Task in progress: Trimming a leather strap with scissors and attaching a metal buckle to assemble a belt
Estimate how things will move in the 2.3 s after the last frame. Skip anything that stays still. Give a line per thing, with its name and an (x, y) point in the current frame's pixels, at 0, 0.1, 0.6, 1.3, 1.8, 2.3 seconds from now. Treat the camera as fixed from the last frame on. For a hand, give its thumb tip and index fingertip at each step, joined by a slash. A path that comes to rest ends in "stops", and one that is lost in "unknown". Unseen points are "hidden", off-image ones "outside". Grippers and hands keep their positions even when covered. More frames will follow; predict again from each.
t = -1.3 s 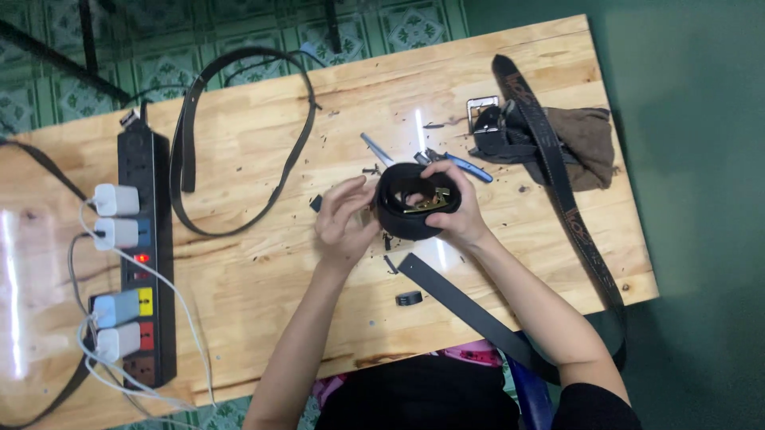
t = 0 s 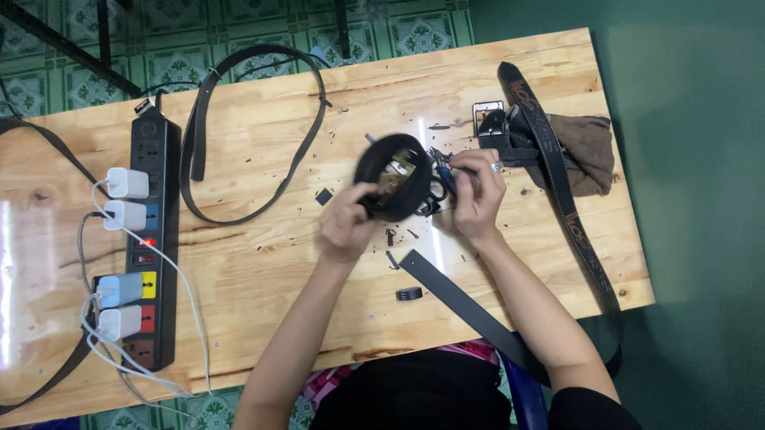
coiled black belt with gold buckle: (393, 177) (373, 166) (347, 150) (320, 143) (319, 143) (400, 132)
long black leather strap with orange lettering: (581, 241) (581, 241) (581, 241) (581, 241) (581, 241) (589, 268)
left hand: (380, 197)/(367, 221) (366, 184)/(352, 216) (340, 176)/(321, 163) (318, 168)/(315, 153) (314, 161)/(311, 159) (387, 149)/(373, 146)
right hand: (461, 173)/(450, 166) (448, 165)/(448, 168) (451, 168)/(451, 173) outside (377, 277)/(396, 279) (576, 270)/(598, 257)

